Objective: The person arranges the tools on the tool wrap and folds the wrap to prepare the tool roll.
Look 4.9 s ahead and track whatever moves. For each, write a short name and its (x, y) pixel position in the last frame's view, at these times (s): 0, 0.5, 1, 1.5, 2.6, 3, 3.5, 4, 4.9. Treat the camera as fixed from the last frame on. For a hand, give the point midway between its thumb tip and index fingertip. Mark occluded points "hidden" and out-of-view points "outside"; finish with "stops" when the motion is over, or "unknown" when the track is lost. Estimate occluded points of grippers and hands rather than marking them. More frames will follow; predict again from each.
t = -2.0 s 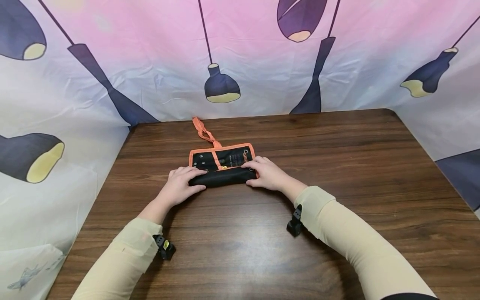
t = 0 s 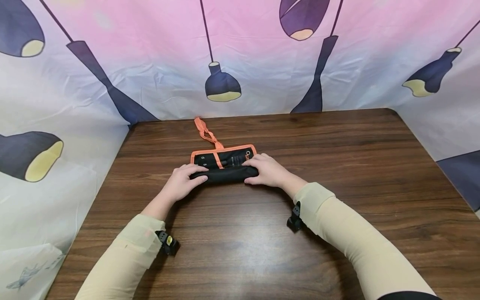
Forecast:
left hand: (201, 174) (205, 178) (204, 176) (204, 172) (204, 166) (204, 163) (204, 164) (204, 161) (206, 159)
right hand: (237, 173) (237, 171) (237, 170) (237, 166) (234, 163) (234, 161) (235, 160) (235, 159) (233, 155)

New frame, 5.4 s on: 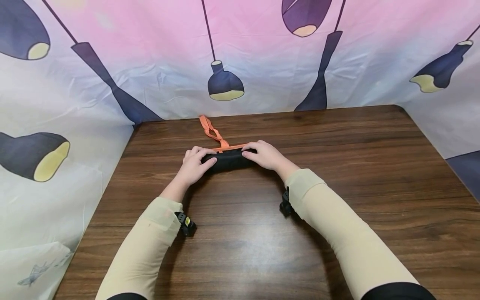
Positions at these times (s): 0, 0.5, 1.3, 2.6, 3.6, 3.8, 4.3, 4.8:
left hand: (210, 156) (211, 156) (210, 154) (208, 160) (202, 158) (202, 158) (199, 157) (195, 157)
right hand: (236, 151) (237, 150) (236, 152) (239, 155) (245, 152) (246, 151) (249, 147) (252, 149)

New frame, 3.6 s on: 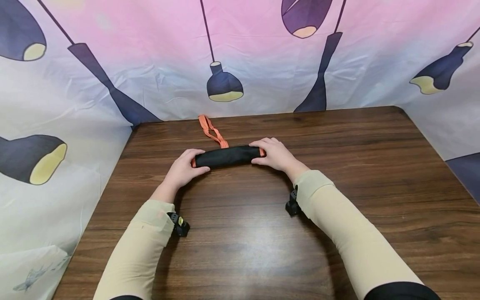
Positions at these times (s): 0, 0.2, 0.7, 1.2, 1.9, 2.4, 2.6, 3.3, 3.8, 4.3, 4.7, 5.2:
left hand: (201, 160) (201, 159) (198, 158) (194, 158) (194, 156) (194, 154) (194, 155) (195, 159) (194, 155) stops
right hand: (245, 153) (245, 153) (248, 149) (251, 151) (249, 149) (248, 151) (247, 153) (249, 156) (249, 152) (249, 148) stops

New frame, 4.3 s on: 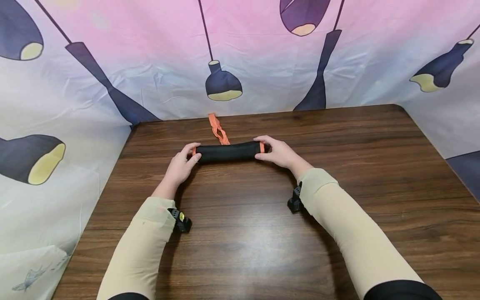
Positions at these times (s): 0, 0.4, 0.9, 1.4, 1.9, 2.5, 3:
right hand: (248, 147) (249, 144) (249, 144) (249, 145) (249, 142) (257, 139) unknown

